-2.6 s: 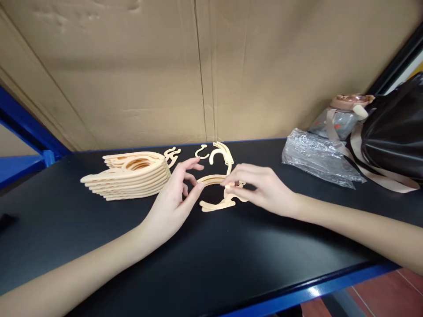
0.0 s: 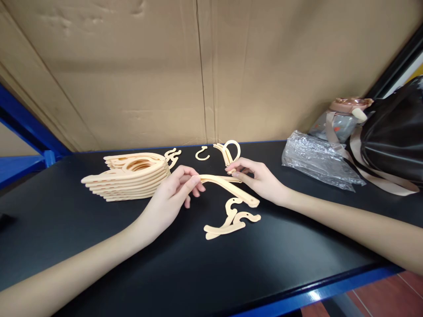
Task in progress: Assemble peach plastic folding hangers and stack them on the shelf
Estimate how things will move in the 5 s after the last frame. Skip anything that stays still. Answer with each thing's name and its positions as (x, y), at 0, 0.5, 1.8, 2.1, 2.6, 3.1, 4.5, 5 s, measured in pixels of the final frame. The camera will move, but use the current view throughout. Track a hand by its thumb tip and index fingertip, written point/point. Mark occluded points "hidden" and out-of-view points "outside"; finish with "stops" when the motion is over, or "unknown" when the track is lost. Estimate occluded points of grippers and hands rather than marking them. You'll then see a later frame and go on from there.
peach plastic hanger hook: (237, 146) (233, 151) (228, 165) (227, 168) (220, 172) (219, 177) (226, 170) (220, 171)
peach curved hanger arm: (228, 186) (206, 214) (190, 199) (195, 200) (209, 203) (211, 204) (213, 205) (198, 211)
left hand: (200, 176)/(198, 182) (204, 175)/(204, 183) (211, 205)/(206, 211) (210, 206)/(201, 216) (214, 208)/(207, 216) (215, 206)/(214, 210) (216, 210)/(215, 208) (208, 209)/(213, 198)
right hand: (232, 173)/(227, 173) (229, 177)/(223, 176) (229, 195)/(224, 187) (229, 208)/(230, 201) (228, 202)/(220, 188) (229, 206)/(219, 197) (227, 188)/(218, 183) (228, 186)/(220, 183)

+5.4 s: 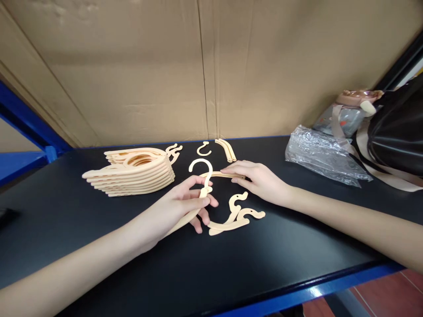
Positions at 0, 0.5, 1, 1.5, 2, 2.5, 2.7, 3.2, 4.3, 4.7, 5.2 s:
peach plastic hanger hook: (208, 164) (199, 166) (203, 165) (209, 170) (211, 170) (211, 166) (211, 166) (212, 162) (216, 167) (214, 174) (225, 159)
peach curved hanger arm: (186, 218) (181, 223) (179, 222) (180, 222) (181, 226) (181, 225) (181, 224) (186, 216) (192, 213) (204, 216) (221, 200)
peach curved hanger arm: (223, 174) (228, 175) (230, 173) (226, 186) (227, 191) (228, 197) (228, 198) (232, 194) (228, 172) (220, 175) (229, 154)
left hand: (214, 198)/(212, 189) (211, 184)/(210, 193) (207, 183)/(215, 184) (208, 184)/(220, 186) (212, 191)/(220, 193) (216, 194)/(217, 199) (216, 194)/(217, 198) (215, 189)/(221, 182) (216, 194)/(222, 198) (222, 202)/(223, 211) (220, 203)/(226, 199)
right hand: (234, 178)/(221, 173) (239, 169)/(231, 173) (232, 177)/(231, 180) (230, 188)/(227, 181) (229, 194)/(228, 185) (231, 201)/(236, 195) (229, 203)/(237, 199) (228, 200)/(241, 201) (229, 187)/(227, 173) (226, 200)/(220, 190) (240, 172)/(236, 172)

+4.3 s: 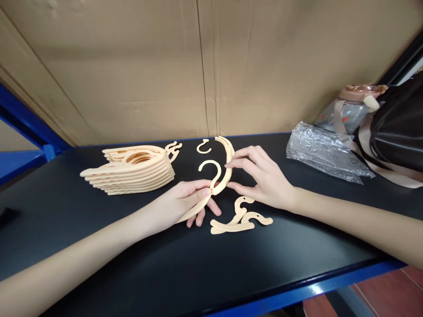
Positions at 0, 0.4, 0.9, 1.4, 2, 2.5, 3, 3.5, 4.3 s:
peach plastic hanger hook: (216, 165) (214, 172) (225, 156) (223, 173) (227, 175) (232, 177) (237, 181) (237, 181) hidden
peach curved hanger arm: (192, 211) (204, 214) (221, 198) (225, 188) (228, 187) (233, 191) (227, 191) (227, 191) (231, 191)
peach curved hanger arm: (229, 169) (220, 172) (229, 151) (223, 165) (225, 170) (228, 172) stops
peach notched hanger end piece: (243, 225) (243, 225) (243, 225) (243, 225) (243, 225) (243, 225) (243, 225) (246, 226) (215, 189)
left hand: (217, 191)/(222, 195) (223, 200)/(223, 209) (220, 201)/(227, 196) (212, 191)/(215, 189) (209, 190)/(217, 187) (210, 195)/(224, 193) (231, 236)/(240, 228) (223, 217)/(226, 219) (202, 179)/(200, 192)
right hand: (229, 184)/(228, 171) (226, 198)/(220, 187) (240, 169)/(237, 169) (242, 169)/(234, 170) (245, 171)/(234, 170) (242, 173)/(232, 173) (227, 194)/(217, 187) (227, 191)/(218, 185) (230, 189)/(227, 185)

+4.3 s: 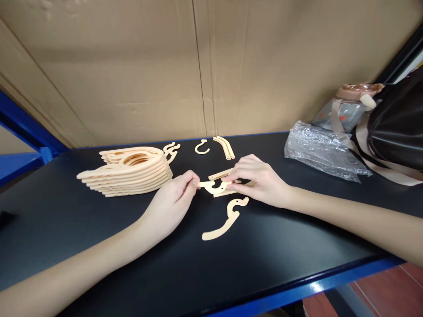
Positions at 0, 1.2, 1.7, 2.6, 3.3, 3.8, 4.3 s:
peach curved hanger arm: (229, 191) (227, 193) (224, 197) (225, 198) (227, 201) stops
peach curved hanger arm: (224, 173) (222, 175) (219, 180) (220, 183) (223, 187) stops
peach notched hanger end piece: (213, 189) (202, 194) (203, 201) (205, 201) (208, 205) (204, 202) (208, 206)
left hand: (199, 180)/(198, 193) (216, 203)/(197, 209) (217, 205)/(197, 213) (218, 205)/(197, 213) (221, 210)/(197, 213) (217, 207)/(196, 214) (222, 212)/(201, 211)
right hand: (227, 189)/(225, 185) (229, 201)/(221, 195) (229, 204)/(220, 197) (231, 206)/(221, 196) (231, 209)/(223, 204) (231, 208)/(223, 201) (233, 212)/(224, 205)

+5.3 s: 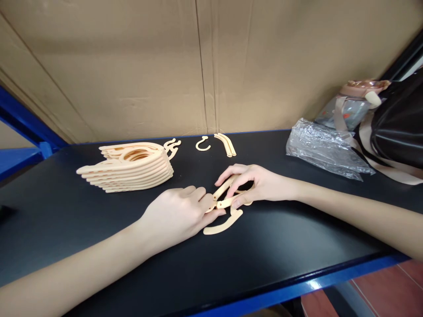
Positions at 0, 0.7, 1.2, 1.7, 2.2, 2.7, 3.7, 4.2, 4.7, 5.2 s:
peach plastic hanger hook: hidden hidden (236, 169) (228, 169) (236, 154) (232, 153) (216, 177) (215, 181) stops
peach curved hanger arm: (229, 202) (229, 200) (242, 201) (227, 201) (225, 196) (226, 191) (208, 196) (202, 196) (205, 179) (203, 180)
peach curved hanger arm: (225, 186) (225, 186) (240, 162) (245, 155) (242, 154) (239, 152) (226, 183) (221, 188) stops
peach notched hanger end piece: (210, 208) (209, 207) (219, 179) (214, 179) (212, 178) (208, 185) (210, 171) (215, 173) stops
left hand: (220, 209)/(203, 210) (218, 205)/(207, 209) (209, 196)/(218, 196) (220, 206)/(207, 197) (218, 202)/(204, 193) (214, 196)/(214, 187) (202, 185)/(210, 179) (204, 188)/(214, 178) stops
right hand: (235, 210)/(227, 205) (234, 209)/(226, 201) (239, 158)/(226, 159) (240, 162)/(231, 145) (240, 163)/(230, 146) (240, 162)/(233, 145) (231, 178)/(222, 174) (230, 194)/(219, 193) (230, 196)/(220, 199) (231, 199)/(220, 200)

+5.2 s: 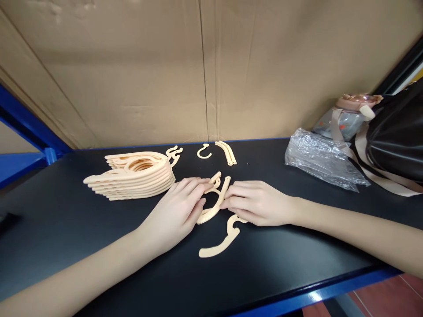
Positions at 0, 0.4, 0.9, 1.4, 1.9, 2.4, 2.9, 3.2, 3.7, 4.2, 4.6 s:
peach curved hanger arm: (206, 189) (208, 181) (210, 182) (210, 183) (210, 184) (211, 183) (205, 183) (207, 182) (205, 182) (206, 181) (202, 184)
peach curved hanger arm: (221, 198) (221, 194) (223, 195) (223, 195) (222, 197) (222, 198) (221, 211) (226, 213) (225, 210) (224, 214) (225, 219)
peach notched hanger end piece: (231, 236) (231, 236) (231, 236) (231, 236) (231, 236) (231, 236) (231, 236) (231, 236) (241, 232) (257, 229) (245, 200)
left hand: (204, 198)/(216, 188) (198, 196)/(216, 187) (200, 199)/(217, 192) (200, 199)/(217, 192) (198, 201)/(217, 194) (209, 202)/(218, 193) (209, 200)/(216, 191) (206, 200)/(215, 190) (213, 207)/(214, 192) (214, 215)/(224, 195) (223, 240)/(228, 214)
right hand: (233, 209)/(222, 209) (234, 210)/(227, 211) (233, 209)/(227, 210) (234, 209)/(227, 210) (233, 209)/(227, 210) (232, 206)/(226, 205) (234, 215)/(228, 211) (241, 223)/(250, 222) (253, 207)/(251, 213) (250, 218)/(252, 213) (251, 212)/(252, 211)

